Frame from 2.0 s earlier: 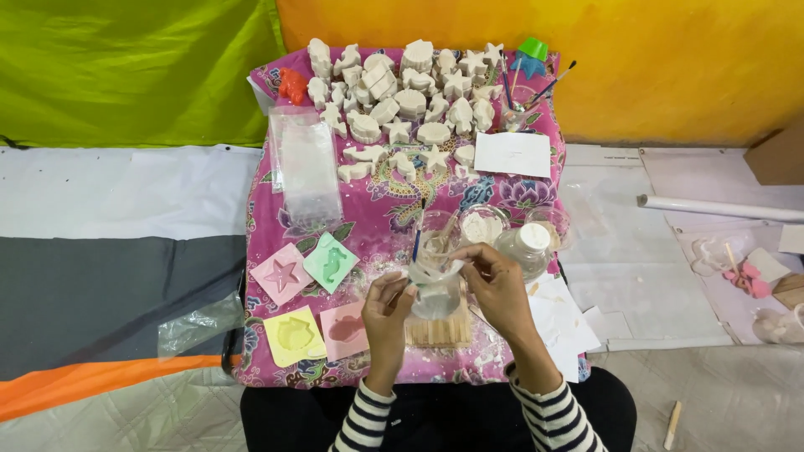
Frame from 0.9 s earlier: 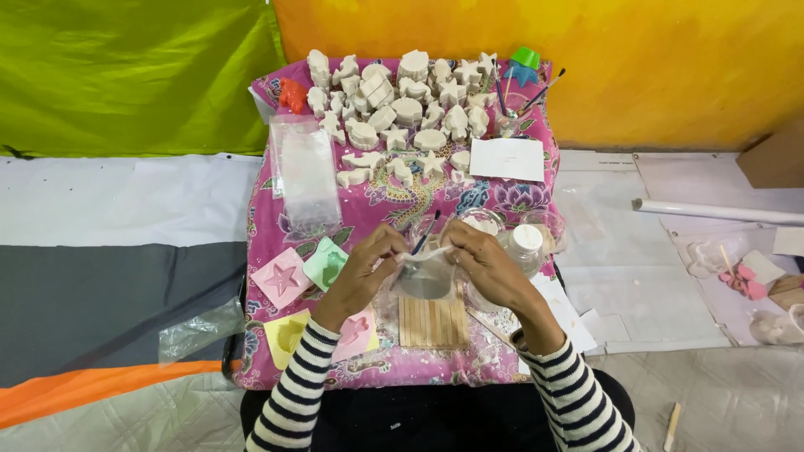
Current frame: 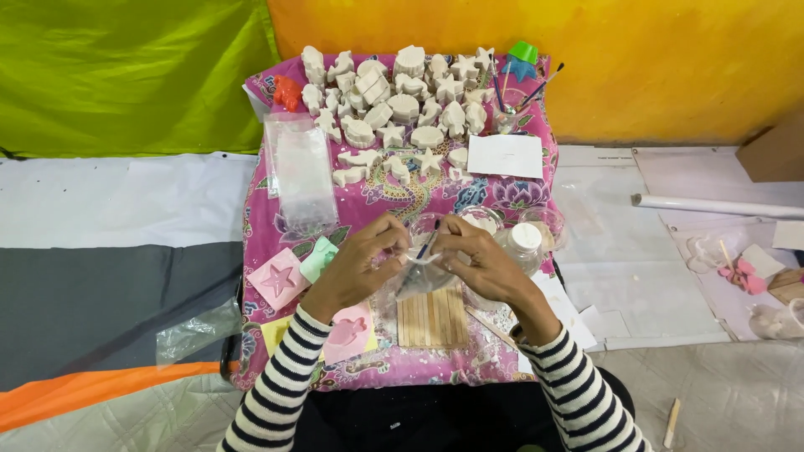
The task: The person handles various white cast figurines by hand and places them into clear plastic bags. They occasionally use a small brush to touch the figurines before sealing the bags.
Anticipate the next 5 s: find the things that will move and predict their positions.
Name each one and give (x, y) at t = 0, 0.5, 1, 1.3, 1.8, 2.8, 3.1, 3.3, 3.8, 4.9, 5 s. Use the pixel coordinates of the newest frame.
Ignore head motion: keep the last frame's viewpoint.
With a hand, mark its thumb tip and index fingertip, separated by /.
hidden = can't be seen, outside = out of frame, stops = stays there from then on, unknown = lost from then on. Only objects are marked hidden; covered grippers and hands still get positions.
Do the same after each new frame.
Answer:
clear bag with shell figurine and brush: (422, 270) (407, 252) (404, 262) (406, 269) (416, 292) (411, 308) (407, 299) (405, 288) (426, 297) (416, 302) (417, 300)
left hand: (405, 259)/(399, 259) (395, 226)/(380, 222) (385, 242)/(391, 253) (391, 261)/(387, 262) (394, 267)/(396, 266) (394, 278)/(390, 279) (406, 284)/(392, 269) (411, 267)/(386, 251) (414, 276)/(417, 265) (419, 284)/(403, 281) (417, 282)/(407, 282)
right hand: (437, 257)/(432, 261) (415, 239)/(428, 240) (427, 231)/(426, 226) (425, 247)/(421, 241) (435, 271)/(434, 277) (437, 274)/(438, 273) (433, 279)/(431, 277) (428, 274)/(435, 271) (425, 281)/(445, 286) (436, 291)/(445, 290) (436, 282)/(442, 290)

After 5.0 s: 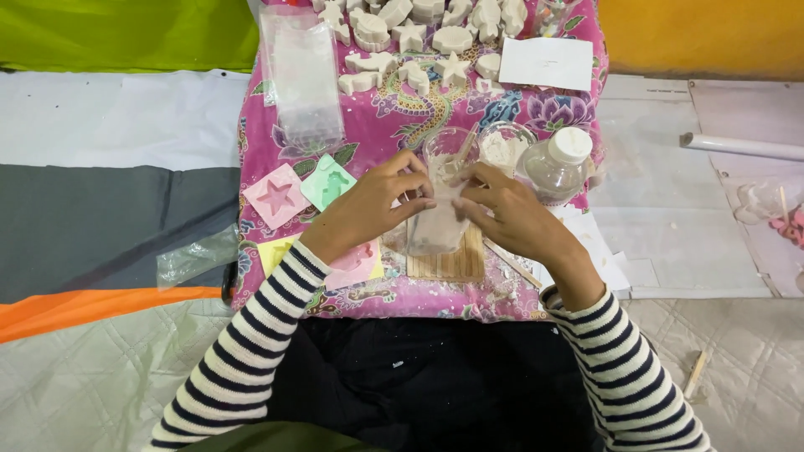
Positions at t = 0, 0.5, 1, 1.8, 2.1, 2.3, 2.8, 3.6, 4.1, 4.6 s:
left hand: (436, 202)/(424, 204) (438, 208)/(426, 210) (438, 210)/(432, 209) (432, 208)/(420, 210) (426, 203)/(420, 204) (431, 205)/(425, 206) (417, 198)/(414, 204) (425, 213)/(420, 209) (412, 203)/(413, 223) (404, 207)/(405, 193)
right hand: (459, 206)/(465, 218) (431, 218)/(431, 212) (453, 209)/(446, 206) (451, 209)/(442, 206) (471, 215)/(466, 224) (473, 216)/(469, 224) (469, 201)/(473, 207) (460, 198)/(466, 178) (470, 191)/(469, 176) (472, 205)/(456, 203)

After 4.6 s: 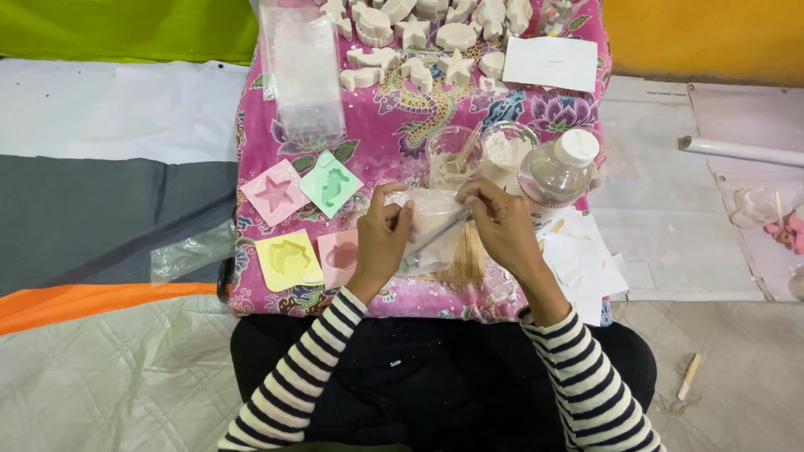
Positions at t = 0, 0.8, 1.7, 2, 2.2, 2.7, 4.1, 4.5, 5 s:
clear bag with shell figurine and brush: (433, 231) (432, 241) (430, 236) (430, 226) (417, 218) (427, 240) (436, 238) stops
left hand: (407, 205)/(408, 190) (427, 239)/(424, 242) (419, 208)/(405, 230) (404, 199)/(406, 215) (383, 191)/(386, 207) (401, 194)/(399, 189) (390, 200)/(379, 191) (399, 208)/(405, 215) (387, 195)/(391, 188)
right hand: (475, 204)/(459, 201) (460, 199)/(466, 205) (454, 204)/(458, 225) (468, 209)/(449, 216) (427, 260)/(428, 235) (458, 253)/(457, 236) (476, 255)/(473, 234) (475, 254)/(473, 234) (471, 256)/(468, 239)

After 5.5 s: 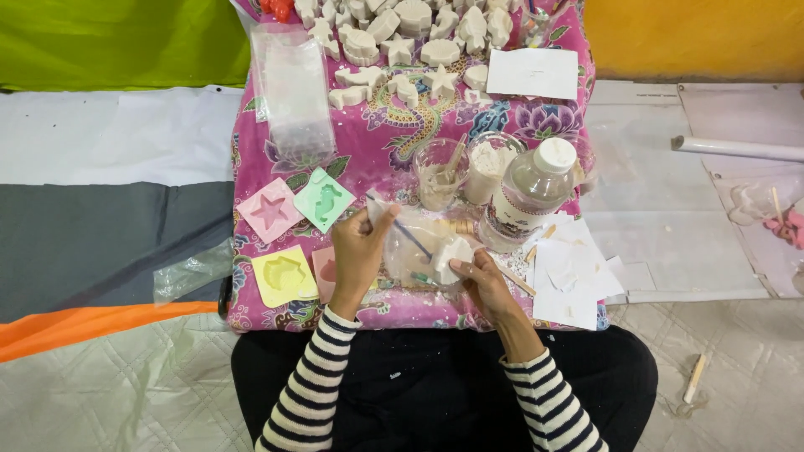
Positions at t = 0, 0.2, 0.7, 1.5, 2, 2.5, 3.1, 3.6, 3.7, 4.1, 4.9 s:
clear bag with shell figurine and brush: (421, 247) (423, 247) (415, 244) (411, 250) (405, 249) (383, 186) (399, 139) (401, 136) (407, 134) (425, 127) (385, 154)
stack of clear plastic bags: (294, 94) (294, 94) (294, 94) (294, 94) (294, 94) (294, 94) (300, 89) (301, 81) (288, 67) (305, 123) (384, 274)
left hand: (393, 205)/(382, 243) (389, 206)/(382, 244) (360, 227)/(376, 248) (385, 260)/(384, 267) (372, 253)/(378, 277) (316, 188)/(320, 187) (295, 86)/(263, 85) (285, 73)/(270, 72) (275, 60)/(265, 67) (275, 122)/(267, 125) (299, 177)/(315, 177)
right hand: (457, 262)/(454, 249) (466, 253)/(458, 243) (477, 255)/(451, 242) (456, 240)/(449, 235) (444, 247)/(425, 241) (423, 187)/(404, 181) (432, 144)/(416, 141) (432, 138)/(417, 138) (436, 134)/(419, 133) (458, 120)/(434, 120) (417, 144)/(401, 150)

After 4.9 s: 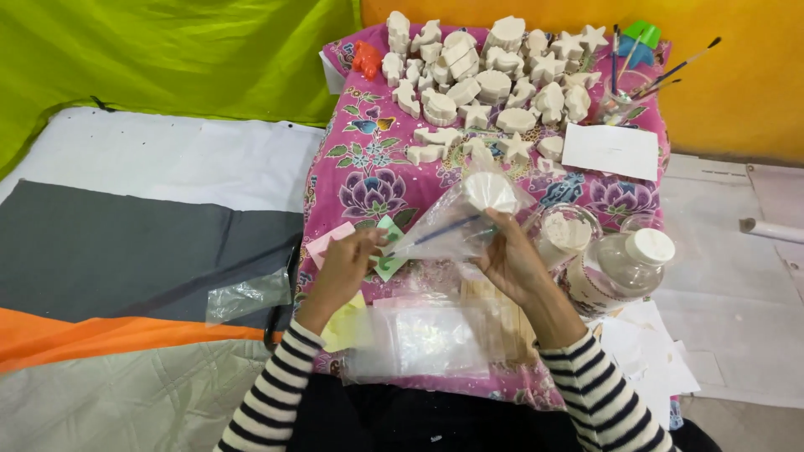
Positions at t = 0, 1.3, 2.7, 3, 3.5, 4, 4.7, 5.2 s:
clear bag with shell figurine and brush: (461, 218) (378, 132) (369, 114) stops
white dolphin figurine: (425, 153) (425, 153) (423, 148) (426, 149) (423, 128) hidden hidden hidden
white fish-shaped figurine: (438, 137) hidden (427, 127) (433, 130) (432, 111) hidden hidden hidden
left hand: (376, 232)/(387, 231) (363, 160)/(360, 158) (357, 133)/(345, 127) (388, 133)/(377, 126) (393, 130)/(385, 128) (421, 142)/(415, 133) (439, 123)/(443, 90) (434, 123)/(435, 91)
right hand: (494, 212)/(474, 215) (395, 120)/(406, 114) (432, 153)/(427, 135) (437, 152)/(434, 135) (431, 137)/(431, 122) (518, 112)/(532, 98) (505, 110)/(522, 90) (463, 99)/(467, 76)

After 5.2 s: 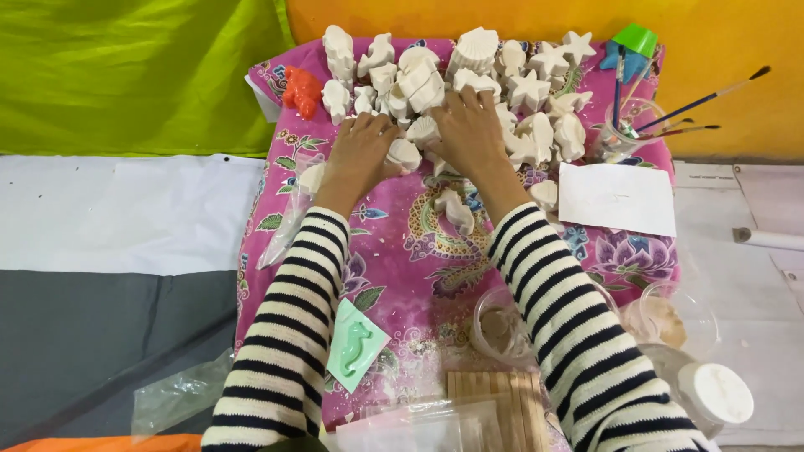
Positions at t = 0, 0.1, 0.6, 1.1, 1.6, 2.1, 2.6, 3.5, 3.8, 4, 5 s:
white seahorse figurine: (456, 211) (456, 211) (456, 211) (456, 211) (456, 211) (456, 211) (462, 206) (454, 155) (452, 138) stops
white ridged shell figurine: (425, 131) (425, 130) (429, 119) (460, 119) stops
left hand: (397, 173)/(395, 133) (398, 175)/(396, 134) (397, 128)/(368, 98) (384, 134)/(362, 108) (377, 132)/(373, 97) (378, 165)/(378, 137) (406, 170)/(396, 147) (394, 253)/(365, 224) (434, 289)/(432, 255) (397, 277)/(400, 265) (340, 350)/(331, 366)
right hand: (430, 144)/(433, 114) (430, 142)/(436, 113) (440, 128)/(440, 116) (472, 114)/(484, 98) (476, 113)/(480, 97) (446, 151)/(458, 144) (447, 207)/(447, 188) (412, 151)/(408, 136) (388, 197)/(376, 166) (387, 207)/(367, 187) (424, 364)/(426, 357)

